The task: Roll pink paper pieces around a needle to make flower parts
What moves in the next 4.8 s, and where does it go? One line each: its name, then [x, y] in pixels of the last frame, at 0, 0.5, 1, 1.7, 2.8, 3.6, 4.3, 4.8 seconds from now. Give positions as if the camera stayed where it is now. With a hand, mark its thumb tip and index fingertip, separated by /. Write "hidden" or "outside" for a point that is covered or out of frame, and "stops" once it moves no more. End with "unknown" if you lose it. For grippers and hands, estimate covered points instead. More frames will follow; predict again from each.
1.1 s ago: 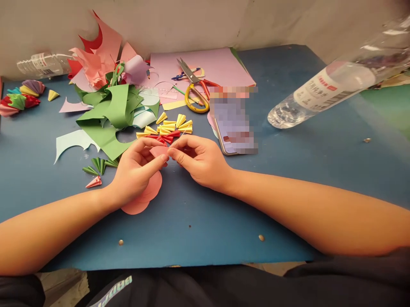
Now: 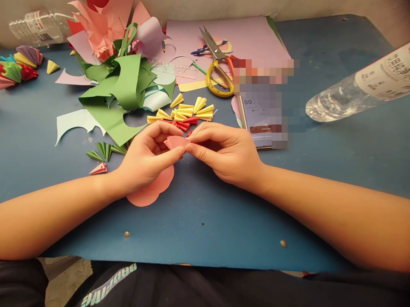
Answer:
thin metal needle: [191, 134] [206, 128] [203, 129] [205, 132] [206, 130] [201, 131] stops
left hand: [191, 153]/[181, 138] [197, 155]/[181, 155] [201, 159]/[185, 158] [200, 162]/[178, 163] [200, 161]/[182, 163] [198, 161]/[184, 159] [194, 158]/[179, 158] [193, 156]/[176, 159]
right hand: [184, 149]/[186, 151] [186, 149]/[192, 154] [185, 152]/[188, 153] [185, 154]/[194, 158] [184, 155]/[187, 157] [184, 156]/[189, 155] [183, 149]/[183, 151] [183, 151]/[184, 152]

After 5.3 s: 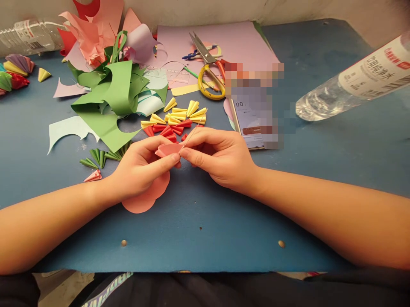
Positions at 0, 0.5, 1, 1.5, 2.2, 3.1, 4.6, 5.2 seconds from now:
thin metal needle: [190, 136] [188, 141] [185, 146] [186, 149] [199, 128] [190, 138] [191, 138] [193, 140]
left hand: [190, 161]/[176, 162] [188, 160]/[175, 164] [190, 161]/[178, 164] [189, 159]/[179, 167] [189, 165]/[181, 164] [178, 159]/[171, 165] [183, 160]/[172, 165] [183, 163]/[170, 169]
right hand: [177, 157]/[181, 154] [179, 151]/[187, 147] [184, 144]/[186, 147] [184, 145]/[188, 146] [180, 159]/[180, 157] [178, 156]/[180, 158] [174, 161]/[184, 160] [176, 160]/[185, 161]

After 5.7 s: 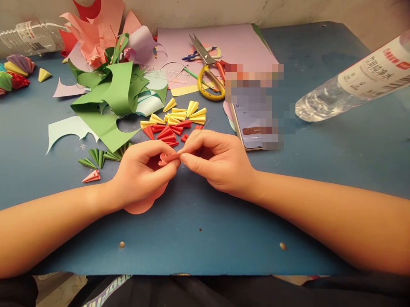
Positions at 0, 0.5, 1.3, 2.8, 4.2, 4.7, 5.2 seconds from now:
left hand: [179, 164]/[168, 171] [176, 161]/[171, 170] [178, 162]/[167, 168] [179, 161]/[169, 163] [179, 167]/[163, 175] stops
right hand: [177, 159]/[183, 161] [181, 152]/[181, 154] [177, 159]/[179, 145] [178, 159]/[183, 143] [178, 162]/[188, 145] [176, 167]/[181, 156] [175, 164]/[183, 155]

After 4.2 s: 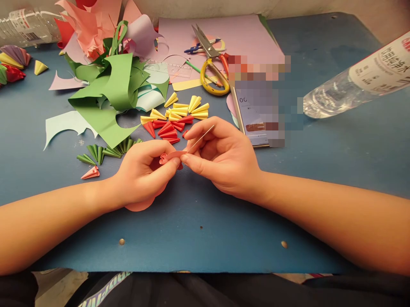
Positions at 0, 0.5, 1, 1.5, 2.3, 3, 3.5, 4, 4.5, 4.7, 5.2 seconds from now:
thin metal needle: [201, 139] [197, 136] [195, 137] [195, 134] [197, 134] [195, 133] [191, 136] stops
left hand: [180, 164]/[163, 172] [176, 160]/[166, 172] [175, 161]/[166, 172] [174, 161]/[164, 168] [177, 159]/[169, 166] [175, 155]/[172, 158] [176, 157]/[171, 162] [180, 161]/[167, 168] [178, 158]/[168, 167] stops
right hand: [180, 159]/[190, 141] [177, 164]/[183, 153] [176, 161]/[184, 151] [174, 159]/[177, 156] [175, 155]/[176, 154] [175, 151]/[176, 153] [173, 157]/[177, 153] [173, 161]/[181, 159] [171, 162]/[177, 156] [172, 160]/[178, 157] [172, 158]/[179, 157]

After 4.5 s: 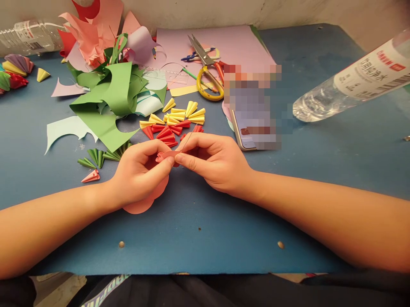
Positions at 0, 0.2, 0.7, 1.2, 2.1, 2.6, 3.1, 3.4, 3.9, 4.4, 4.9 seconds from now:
small pink paper piece: [166, 156] [166, 156] [166, 156] [167, 156] [168, 161] [169, 162] [169, 163] [170, 160] [171, 160] [172, 161] [173, 163]
thin metal needle: [188, 141] [187, 141] [187, 140] [188, 141] [191, 144] [192, 147] [192, 146] [196, 142] [191, 144] [192, 144] [194, 145]
left hand: [176, 161]/[167, 170] [176, 161]/[167, 170] [175, 163]/[165, 170] [176, 165]/[166, 169] [175, 168]/[167, 173] [177, 169]/[171, 173] stops
right hand: [170, 165]/[175, 159] [170, 163]/[176, 160] [170, 161]/[177, 160] [172, 159]/[175, 156] [173, 166]/[178, 166] [173, 165]/[180, 169] [172, 170]/[181, 170] [176, 165]/[177, 167] [177, 164]/[183, 167] [173, 168]/[186, 166] [174, 169]/[188, 170]

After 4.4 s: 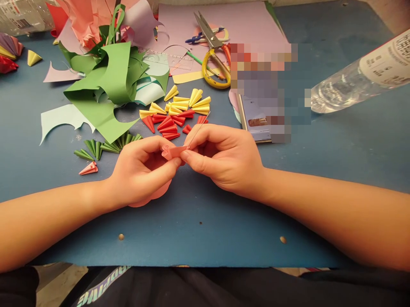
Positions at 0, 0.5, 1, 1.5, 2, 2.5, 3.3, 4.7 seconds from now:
right hand: [175, 160]/[188, 158] [175, 161]/[191, 162] [178, 156]/[179, 159] [177, 157]/[179, 160] [177, 159]/[185, 165] [177, 161]/[176, 158] [175, 160]/[183, 159] [178, 158]/[182, 160]

